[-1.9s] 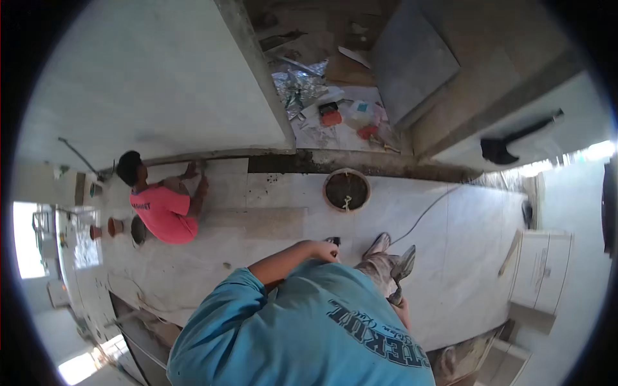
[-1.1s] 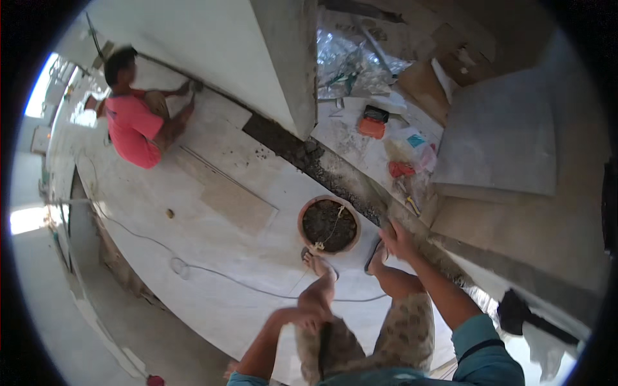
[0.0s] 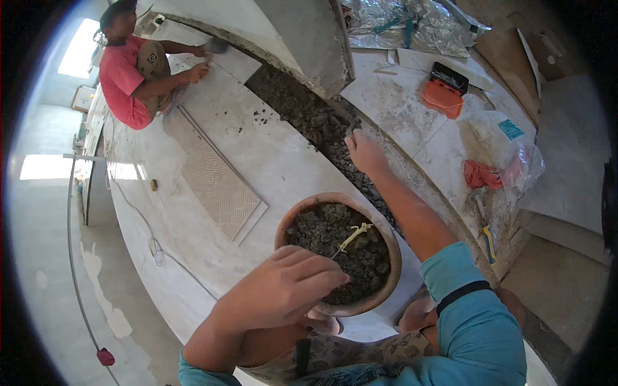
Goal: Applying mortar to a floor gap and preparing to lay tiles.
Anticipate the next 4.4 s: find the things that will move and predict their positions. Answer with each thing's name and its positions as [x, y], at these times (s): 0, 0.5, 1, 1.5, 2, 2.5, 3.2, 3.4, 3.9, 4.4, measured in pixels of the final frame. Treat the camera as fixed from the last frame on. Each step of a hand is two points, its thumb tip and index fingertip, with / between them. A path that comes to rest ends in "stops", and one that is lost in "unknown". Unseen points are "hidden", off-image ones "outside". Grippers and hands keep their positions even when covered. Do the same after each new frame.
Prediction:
orange mortar bucket with wire handle: [339, 254] [339, 254] [339, 254] [339, 254] [339, 254] [339, 254] [343, 251] [341, 249] [341, 245] [345, 241]
wooden-handled trowel: [351, 128] [318, 111] [325, 126] [322, 129] [336, 124] [358, 113] [368, 203] [348, 226] [338, 236] [357, 257]
left hand: [327, 296]/[343, 278] [321, 293]/[333, 271] [325, 304]/[332, 285] [322, 305]/[331, 283] [323, 307]/[332, 287] [322, 297]/[341, 274] [278, 187]/[290, 215] [271, 186]/[285, 217] [276, 214]/[293, 225] [290, 198]/[301, 213]
right hand: [345, 142]/[355, 145] [326, 140]/[336, 140] [331, 147]/[339, 146] [331, 150]/[340, 154] [343, 135]/[340, 147] [364, 122]/[355, 135] [418, 234]/[420, 217] [381, 255]/[403, 250] [353, 264]/[373, 256] [368, 271]/[385, 272]

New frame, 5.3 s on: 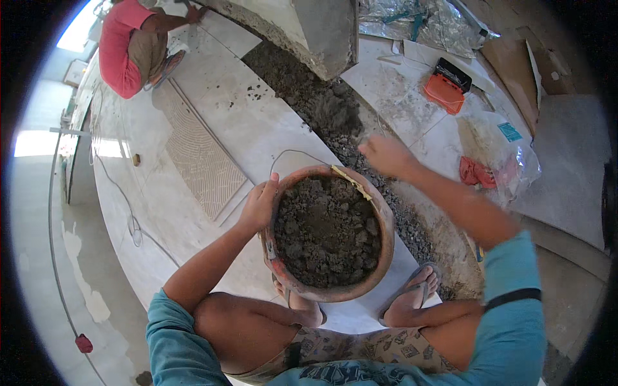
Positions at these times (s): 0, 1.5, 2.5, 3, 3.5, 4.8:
wooden-handled trowel: [346, 129] [349, 121] [353, 200] [338, 197] [350, 231] [384, 130]
left hand: [270, 175]/[281, 193] [275, 175]/[284, 190] [265, 192]/[284, 199] [268, 190]/[287, 190] [269, 192]/[287, 195] [273, 203]/[249, 170]
right hand: [360, 147]/[374, 149] [355, 143]/[367, 149] [381, 236]/[395, 230] [381, 240]/[374, 226] [376, 254]/[375, 248] [420, 173]/[419, 157]

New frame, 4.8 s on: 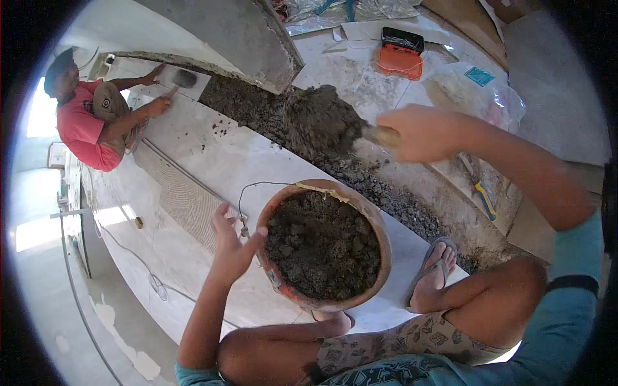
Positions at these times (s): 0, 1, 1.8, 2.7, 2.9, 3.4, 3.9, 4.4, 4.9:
wooden-handled trowel: [340, 125] [319, 125] [317, 119] [345, 113] [325, 117] [318, 114] [317, 96] [339, 122] [363, 184]
left hand: [260, 231]/[231, 207] [330, 338]/[328, 303] [338, 337]/[329, 302] [350, 332]/[341, 297] [352, 331]/[342, 298] [347, 335]/[339, 301] [352, 341]/[354, 307] [321, 335]/[314, 300] [269, 248]/[279, 261]
right hand: [391, 157]/[387, 140] [337, 144]/[339, 138] [336, 117]/[342, 139] [360, 113]/[375, 126] [344, 125]/[357, 121] [334, 117]/[350, 125] [327, 119]/[333, 113] [350, 138]/[355, 130] [424, 217]/[413, 184]

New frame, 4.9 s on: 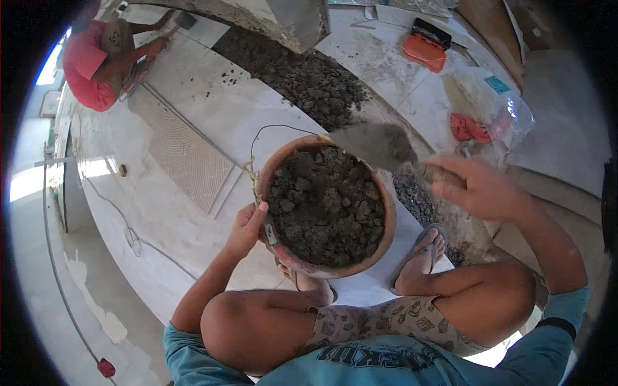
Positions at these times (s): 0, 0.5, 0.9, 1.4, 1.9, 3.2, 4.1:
orange mortar bucket with wire handle: [326, 207] [323, 203] [335, 183] [341, 165] [349, 166] [361, 179] [358, 179]
wooden-handled trowel: [381, 148] [361, 149] [377, 128] [379, 135] [388, 116] [367, 140] [412, 172]
left hand: [264, 204]/[271, 222] [268, 219]/[272, 227] [295, 167]/[299, 175] [316, 114]/[319, 130] [329, 125]/[330, 138] [361, 142]/[360, 155] [352, 134]/[351, 145]
right hand: [437, 189]/[430, 157] [421, 171]/[419, 158] [429, 158]/[425, 144] [423, 148]/[414, 135] [426, 154]/[417, 134] [405, 148]/[401, 147] [450, 199]/[442, 188]

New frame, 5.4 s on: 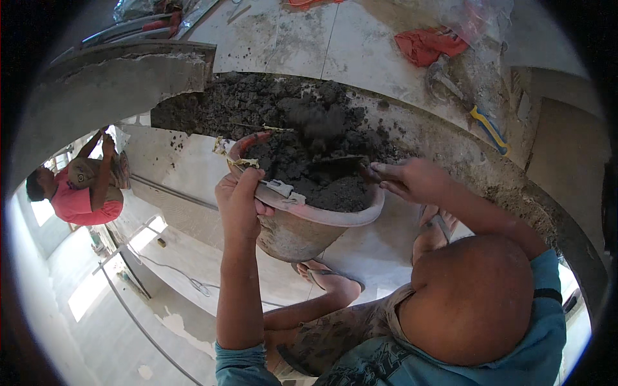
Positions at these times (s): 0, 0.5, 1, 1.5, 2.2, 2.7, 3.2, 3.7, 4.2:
orange mortar bucket with wire handle: [306, 193] [294, 209] [288, 229] [278, 239] [272, 224] [269, 233] [271, 261] [256, 264] [256, 264]
wooden-handled trowel: [340, 166] [367, 162] [336, 203] [322, 230] [350, 219] [336, 136] [280, 104] [281, 131] [275, 147]
left hand: [255, 171]/[262, 178] [254, 232]/[259, 235] [256, 252]/[258, 242] [235, 252]/[237, 243] [238, 241]/[239, 232] [233, 263]/[234, 252] [230, 277]/[238, 276] [224, 288]/[215, 281] [237, 300]/[228, 282]
right hand: [388, 185]/[377, 167] [431, 179]/[415, 158] [391, 207]/[382, 189] [377, 239]/[359, 229] [389, 227]/[371, 217] [387, 148]/[367, 130] [338, 135]/[321, 111] [332, 164]/[320, 138] [319, 167]/[308, 144]

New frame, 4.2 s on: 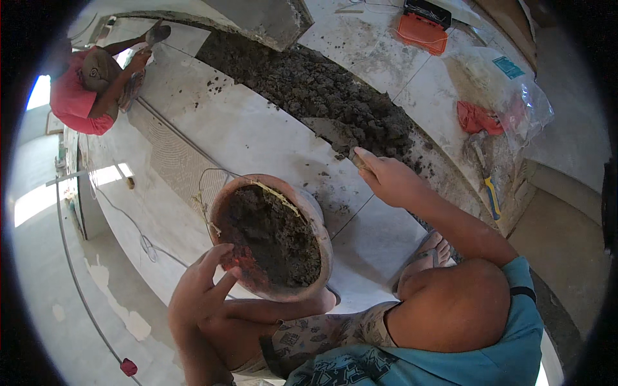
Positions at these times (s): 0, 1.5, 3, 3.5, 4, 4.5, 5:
wooden-handled trowel: [333, 134] [374, 151] [403, 162] [401, 152] [359, 142] [392, 103] [383, 108]
left hand: [234, 270]/[227, 247] [248, 308]/[242, 271] [246, 290]/[237, 261] [246, 286]/[237, 258] [244, 285]/[238, 256] [241, 281]/[234, 255] [243, 279]/[237, 255]
right hand: [366, 171]/[363, 148] [403, 182]/[407, 166] [419, 213]/[418, 187] [425, 205]/[423, 178] [380, 178]/[377, 155] [410, 142]/[410, 122] [399, 147]/[397, 124]

